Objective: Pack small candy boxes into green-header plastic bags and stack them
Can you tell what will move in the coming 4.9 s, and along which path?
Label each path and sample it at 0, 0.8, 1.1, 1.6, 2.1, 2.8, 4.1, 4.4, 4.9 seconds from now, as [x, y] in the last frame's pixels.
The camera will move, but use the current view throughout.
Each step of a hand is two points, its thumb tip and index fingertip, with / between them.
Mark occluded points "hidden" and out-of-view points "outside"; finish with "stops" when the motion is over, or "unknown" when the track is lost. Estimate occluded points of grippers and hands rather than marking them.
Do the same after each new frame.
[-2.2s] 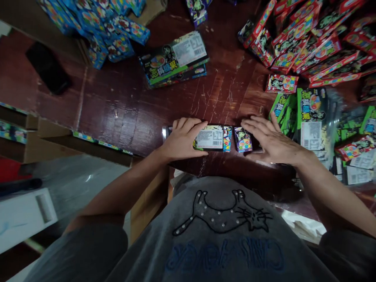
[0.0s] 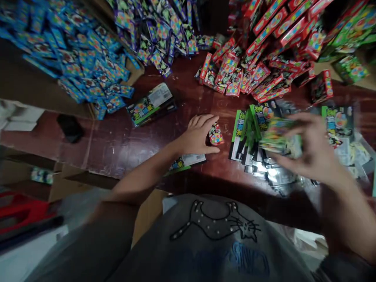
green-header plastic bag: [183, 162] [177, 163] [177, 162] [179, 160] [181, 161] [181, 161] [180, 161] [181, 162] [164, 131]
red candy box: [216, 135] [200, 159] [201, 157] [201, 157] [203, 156] [203, 155] hidden hidden hidden
green candy box: hidden [213, 157] [213, 155] [212, 156] [219, 145] [217, 149] [205, 152] [201, 157] hidden
left hand: [214, 145]/[220, 121] [183, 173]/[184, 150] [184, 173]/[185, 149] [186, 171]/[186, 148] [187, 171]/[189, 149] [188, 171]/[189, 149] [188, 173]/[188, 149] [189, 173]/[190, 149] [173, 141]/[165, 116]

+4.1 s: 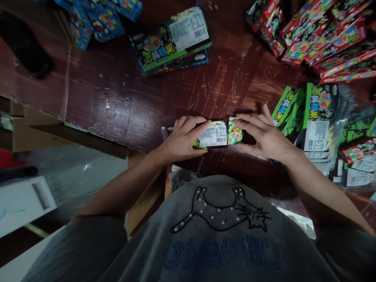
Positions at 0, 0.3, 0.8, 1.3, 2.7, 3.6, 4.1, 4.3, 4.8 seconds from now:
green-header plastic bag: [199, 135] [200, 136] [187, 92] [164, 38] stops
green-header plastic bag: [319, 119] [319, 119] [319, 119] [319, 119] [220, 146] [216, 111] stops
blue candy box: hidden hidden hidden hidden hidden hidden [198, 28] [231, 100] [236, 111]
purple candy box: hidden hidden hidden hidden hidden hidden outside [258, 55] [252, 115]
left hand: [206, 150]/[212, 122] [207, 150]/[215, 123] [197, 109]/[195, 68] [179, 69]/[183, 17] [218, 161]/[220, 139] outside [201, 57]/outside [230, 115]/[241, 85] [230, 127]/[241, 94]
right hand: [236, 146]/[230, 123] [233, 151]/[228, 124] [261, 132]/[275, 103] [304, 140]/[335, 115] [227, 151]/[225, 153] [219, 31]/outside outside [245, 78]/[255, 24] [244, 132]/[252, 88]

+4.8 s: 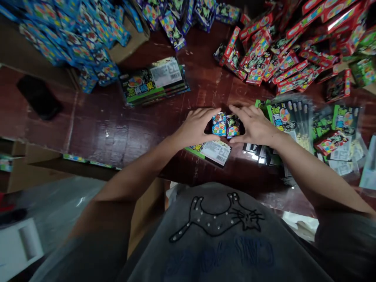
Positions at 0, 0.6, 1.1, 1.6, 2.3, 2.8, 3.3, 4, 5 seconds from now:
green-header plastic bag: [209, 150] [190, 160] [180, 150] [188, 148] [192, 144] stops
blue candy box: [219, 125] [218, 123] [212, 134] [210, 146] hidden hidden hidden hidden hidden
purple candy box: [234, 126] [233, 121] [224, 134] [221, 147] [222, 145] [225, 146] [225, 146] [225, 146] [219, 144]
red candy box: hidden hidden hidden hidden hidden hidden [234, 100] [235, 127] [230, 142]
green candy box: hidden hidden hidden hidden hidden [363, 72] [320, 97] [255, 135] [240, 144]
left hand: [217, 138]/[221, 110] [195, 175]/[198, 150] [184, 164]/[177, 138] [190, 163]/[188, 137] [207, 154]/[210, 128] [290, 86]/[297, 66] [227, 108]/[228, 102] [239, 133]/[242, 108] [204, 161]/[206, 132]
right hand: [230, 141]/[229, 105] [236, 137]/[237, 117] [213, 148]/[206, 123] [217, 166]/[207, 133] [259, 147]/[265, 119] [354, 78]/[375, 69] unknown

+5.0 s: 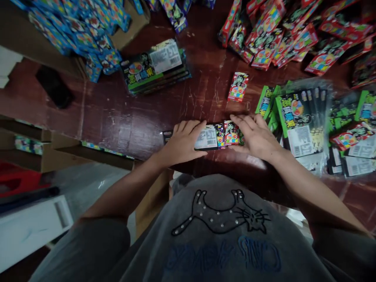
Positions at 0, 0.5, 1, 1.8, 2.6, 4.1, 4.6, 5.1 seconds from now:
green-header plastic bag: [194, 137] [192, 139] [194, 140] [197, 142] [199, 140] [152, 61] stops
purple candy box: [220, 135] [213, 140] hidden hidden hidden hidden hidden hidden
red candy box: [231, 133] [225, 148] [222, 141] [222, 143] hidden hidden hidden hidden
green candy box: [242, 135] [237, 149] [234, 143] [231, 144] [226, 140] hidden hidden hidden
green-header plastic bag: [295, 125] [295, 125] [295, 125] [295, 125] [295, 125] [295, 125] [319, 126] [220, 159]
left hand: [204, 152]/[206, 122] [201, 153]/[205, 124] [204, 154]/[210, 127] [209, 154]/[214, 127] [215, 153]/[217, 125] [237, 124]/[240, 109] [243, 131]/[244, 117] [227, 154]/[220, 159]
right hand: [229, 147]/[229, 117] [223, 159]/[221, 134] [228, 159]/[220, 127] [226, 162]/[224, 126] [225, 155]/[224, 124] [315, 129]/[318, 133] [311, 138]/[313, 145] [229, 146]/[232, 135]

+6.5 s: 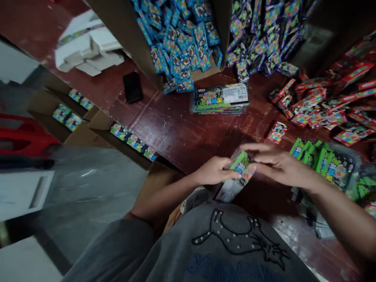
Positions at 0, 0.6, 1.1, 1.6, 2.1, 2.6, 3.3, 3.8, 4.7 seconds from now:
green-header plastic bag: [235, 175] [231, 153] [219, 148] [219, 148] [219, 148] [219, 148] [220, 156] [219, 159] [223, 158]
blue candy box: hidden hidden hidden [186, 75] [248, 150] [255, 151] [252, 153] [248, 167] [250, 167]
purple candy box: hidden hidden hidden [243, 68] [273, 131] [265, 159] [262, 157] [259, 170] [256, 168]
left hand: [240, 178]/[235, 174] [229, 159]/[220, 146] [176, 94]/[164, 75] [194, 88]/[186, 63] [251, 167]/[254, 134] [248, 159]/[266, 137] [209, 162]/[227, 151] [222, 174]/[224, 147] [224, 174]/[231, 148]
right hand: [251, 168]/[247, 171] [238, 147]/[240, 153] [252, 82]/[261, 62] [240, 85]/[238, 68] [276, 124]/[269, 116] [260, 171]/[262, 145] [250, 166]/[254, 143] [245, 178]/[244, 155] [250, 181]/[248, 157]

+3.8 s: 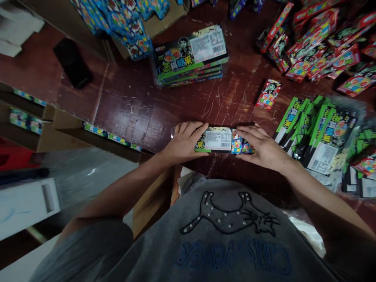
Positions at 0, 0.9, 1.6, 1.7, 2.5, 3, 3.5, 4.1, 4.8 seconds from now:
red candy box: [269, 94] [269, 94] [267, 92] [265, 92] [261, 122] [254, 135] [258, 129] [243, 144] hidden
green-header plastic bag: [204, 139] [210, 137] [207, 131] [207, 131] [207, 131] [207, 131] [209, 133] [211, 136] [212, 135]
purple candy box: [248, 144] [245, 142] [246, 135] [246, 135] hidden hidden hidden hidden hidden
green candy box: hidden hidden hidden hidden [277, 139] [271, 137] [273, 135] [255, 148] [249, 144]
left hand: [210, 154]/[207, 124] [213, 154]/[216, 124] [274, 107]/[277, 80] [278, 99]/[284, 75] [260, 136]/[271, 103] [250, 147]/[269, 113] [222, 154]/[240, 118] [220, 151]/[233, 126] [222, 153]/[234, 127]
right hand: [235, 154]/[230, 130] [239, 157]/[236, 131] outside outside [281, 144]/[296, 130] [261, 148]/[270, 111] [255, 143]/[267, 116] [245, 164]/[251, 128] [247, 161]/[245, 134]

